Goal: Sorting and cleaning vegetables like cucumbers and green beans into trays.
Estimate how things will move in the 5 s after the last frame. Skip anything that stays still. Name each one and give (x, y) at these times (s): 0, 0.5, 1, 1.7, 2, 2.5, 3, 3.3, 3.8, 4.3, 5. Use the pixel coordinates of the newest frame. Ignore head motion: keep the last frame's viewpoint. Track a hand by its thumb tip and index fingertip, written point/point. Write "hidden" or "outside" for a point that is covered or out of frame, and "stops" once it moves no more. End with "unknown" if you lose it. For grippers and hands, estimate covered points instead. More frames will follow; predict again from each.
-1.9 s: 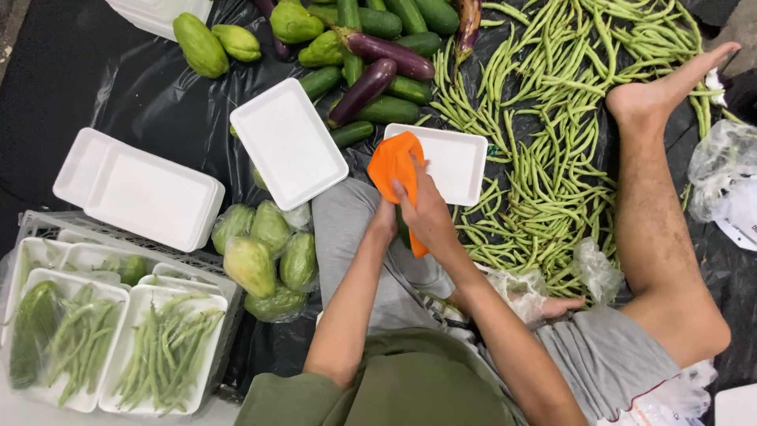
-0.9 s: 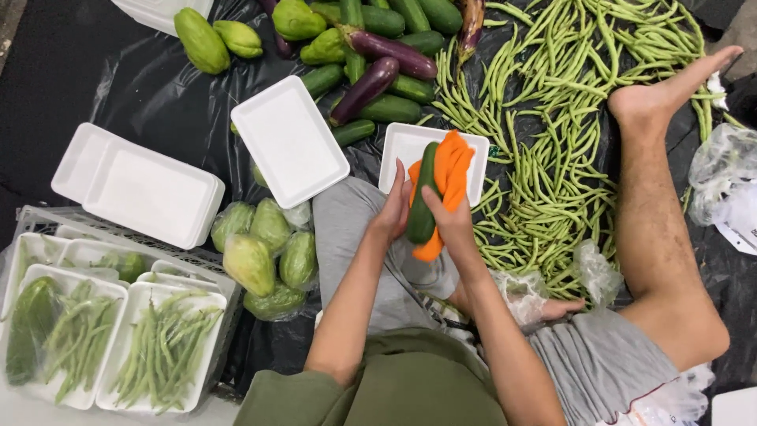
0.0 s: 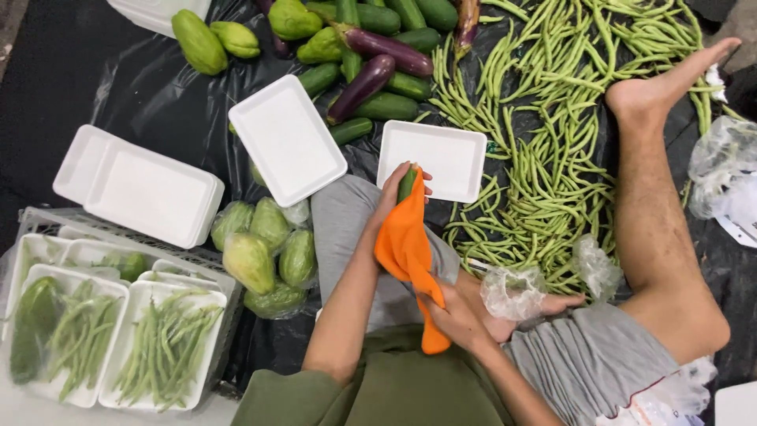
orange cloth: (406, 246) (401, 214) (411, 206) (405, 294) (417, 286) stops
dark green cucumber: (407, 189) (398, 222) (400, 172) (403, 179) (399, 183) (405, 180) (403, 166) (413, 153) (423, 152) stops
left hand: (405, 164)/(422, 171) (394, 161)/(415, 169) (383, 157)/(418, 166) (377, 155)/(410, 166) (376, 155)/(414, 164) (384, 154)/(410, 167) (400, 160)/(398, 158) (418, 165)/(389, 141) (415, 167)/(400, 144) (411, 172)/(416, 140) (424, 169)/(429, 151)
right hand: (423, 299)/(415, 292) (411, 260)/(416, 207) (408, 239)/(415, 213) (428, 280)/(422, 270) (458, 262)/(456, 237) (494, 245)/(508, 229) (452, 251)/(458, 238) (443, 261)/(436, 249) (445, 258)/(441, 248) (452, 261)/(440, 256) (451, 266)/(441, 260)

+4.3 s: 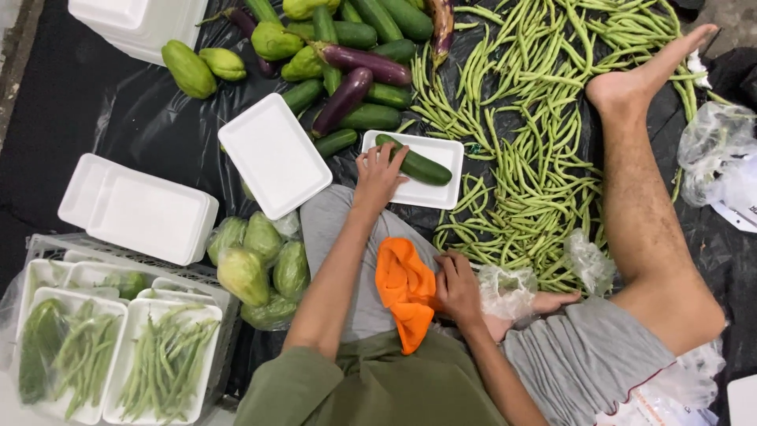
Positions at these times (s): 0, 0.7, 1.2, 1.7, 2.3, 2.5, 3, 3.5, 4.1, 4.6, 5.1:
white foam tray: (410, 169) (410, 169) (410, 169) (410, 169) (413, 172) (419, 174) (426, 171) (418, 170) stops
handful of green beans: hidden hidden hidden hidden hidden hidden hidden hidden (556, 91) (542, 100) (541, 178)
left hand: (404, 178)/(406, 146) (416, 175)/(419, 156) (414, 173)/(405, 147) (416, 169)/(405, 146) (406, 164)/(372, 135) (408, 160)/(369, 134) (404, 154)/(402, 155) (406, 153)/(405, 159) (411, 165)/(410, 161) (410, 166)/(408, 166) (414, 163)/(406, 171)
right hand: (445, 264)/(433, 259) (446, 269)/(436, 264) (445, 272)/(435, 266) (443, 275)/(435, 267) (444, 269)/(433, 265) (444, 266)/(433, 262) (506, 213)/(538, 204) (496, 211)/(524, 188) (499, 116)/(531, 86) (517, 110)/(534, 86) (524, 193)/(527, 181)

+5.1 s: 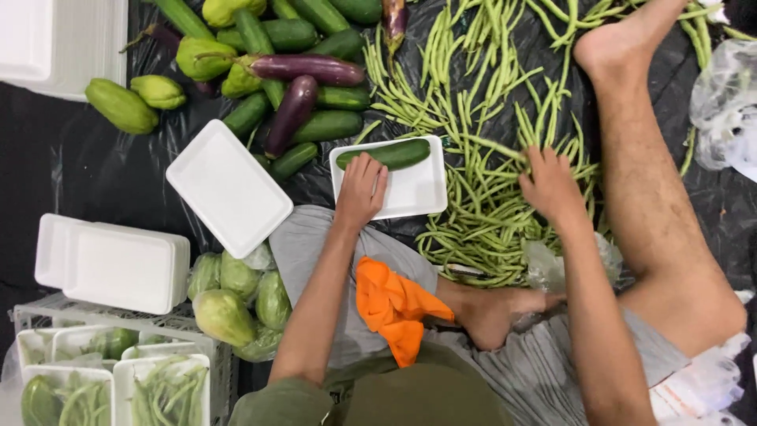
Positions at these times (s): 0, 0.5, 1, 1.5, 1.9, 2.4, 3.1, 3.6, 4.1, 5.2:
handful of green beans: (410, 106) (410, 106) (445, 104) (520, 181) (511, 170) hidden hidden hidden hidden hidden
bunch of green beans: hidden hidden hidden hidden hidden (519, 185) (550, 189) (579, 177) (580, 176) (621, 164)
left hand: (387, 168)/(381, 177) (392, 167)/(385, 177) (392, 166)/(386, 177) (390, 170)/(383, 184) (369, 200)/(372, 216) (385, 212)/(383, 223) (385, 208)/(383, 218) (384, 209)/(381, 218) (384, 209)/(381, 218) (395, 210)/(393, 212)
right hand: (524, 175)/(527, 160) (413, 116)/(429, 84) (455, 128)/(467, 106) (516, 207)/(547, 178) (476, 248)/(483, 190) (492, 213)/(505, 192) (539, 203)/(554, 196) (575, 184)/(557, 168) (565, 184)/(569, 170) (587, 181)/(567, 149)

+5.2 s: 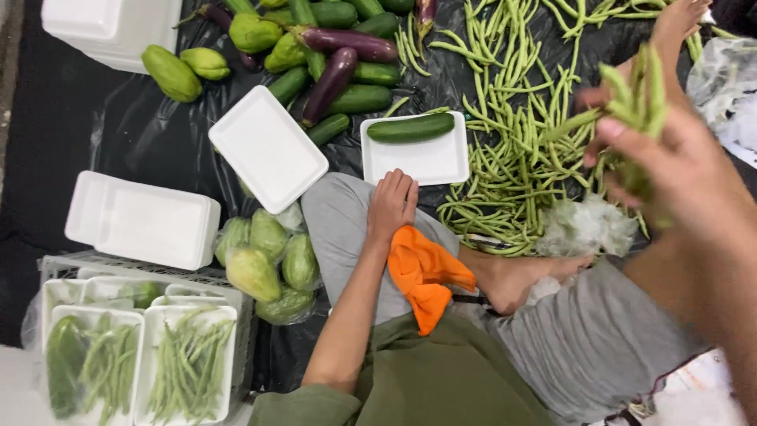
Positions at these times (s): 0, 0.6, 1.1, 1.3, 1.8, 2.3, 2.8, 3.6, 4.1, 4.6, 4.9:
orange cloth: (423, 272) (423, 272) (423, 272) (423, 272) (432, 292) (399, 223) (401, 232) (397, 231) (406, 223) (418, 216) (411, 206)
bunch of green beans: (635, 116) (520, 141) (506, 163) (500, 159) (487, 151) (490, 153) (503, 142) (497, 141) (482, 153) (421, 167) (418, 148)
left hand: (414, 184)/(412, 187) (404, 187)/(401, 189) (403, 187)/(401, 201) (405, 187)/(404, 204) (411, 282)/(407, 262) (350, 210)/(356, 196) (351, 222)/(369, 223) (344, 223)/(363, 212) (350, 234)/(375, 214) (420, 204)/(391, 180) (391, 203)/(376, 178)
right hand: (606, 126)/(586, 104) (520, 165)/(541, 162) (511, 185)/(515, 189) (501, 186)/(509, 188) (498, 175)/(486, 172) (490, 186)/(492, 180) (522, 161)/(518, 154) (509, 154)/(521, 153) (464, 137)/(431, 132) (407, 174)/(415, 180) (420, 160)/(416, 161)

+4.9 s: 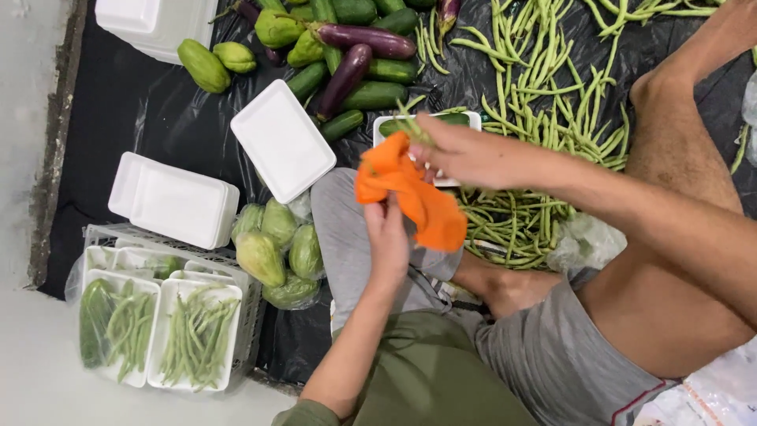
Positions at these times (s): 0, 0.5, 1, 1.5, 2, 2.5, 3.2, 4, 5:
orange cloth: (410, 193) (434, 224) (434, 212) (425, 234) (379, 205) (434, 188) (422, 209) (426, 214) (419, 207)
bunch of green beans: (419, 135) (422, 150) (438, 140) (460, 123) (467, 129) (454, 153) (468, 124) (441, 168) (526, 97)
single green bean: hidden hidden hidden (443, 172) hidden hidden (404, 254) (439, 236) (430, 240)
left hand: (394, 190)/(384, 166) (407, 195)/(404, 165) (418, 198)/(426, 173) (407, 224)/(421, 211) (343, 223)/(360, 207) (433, 204)/(443, 191) (386, 188)/(398, 173) (400, 183)/(417, 171) (391, 192)/(416, 182)
right hand: (416, 145)/(416, 148) (410, 179)/(394, 161) (456, 152)/(427, 146) (473, 132)/(458, 126) (462, 141)/(462, 149) (455, 173)/(457, 183) (449, 157)/(453, 155) (447, 178)/(425, 185) (555, 114)/(557, 94)

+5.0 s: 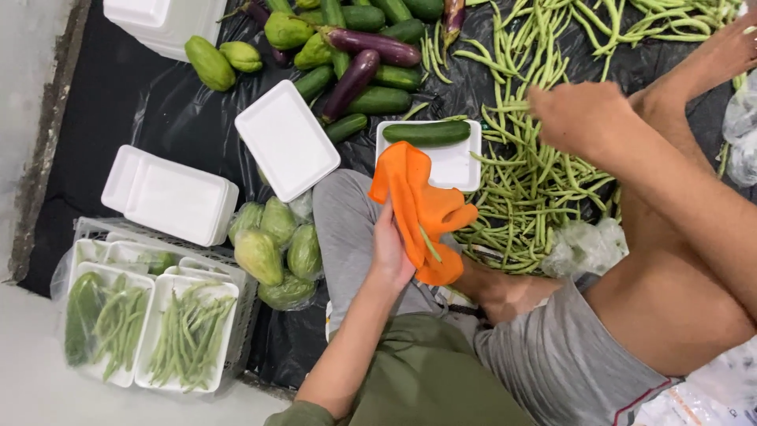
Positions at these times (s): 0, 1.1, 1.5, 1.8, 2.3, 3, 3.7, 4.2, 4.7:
orange cloth: (421, 211) (425, 203) (428, 201) (436, 213) (425, 204) (399, 208) (407, 204) (413, 204) (418, 204)
single green bean: (431, 244) (439, 244) (454, 230) (451, 246) (440, 247) (415, 250) (422, 247) (426, 250) (432, 246)
small bunch of green beans: hidden hidden hidden hidden hidden (513, 176) (512, 184) (500, 140) (472, 119)
left hand: (394, 195)/(419, 186) (404, 190)/(418, 179) (412, 187)/(425, 176) (413, 194)/(422, 184) (403, 193)/(417, 182) (369, 205)/(382, 194) (383, 197)/(397, 186) (391, 194)/(406, 185) (395, 193)/(407, 181)
right hand: (553, 126)/(556, 107) (555, 101)/(548, 91) (460, 163)/(443, 152) (441, 187)/(427, 173) (525, 155)/(521, 139) (525, 189)/(506, 157) (526, 190)/(508, 175) (512, 146)/(497, 128) (453, 145)/(450, 141)

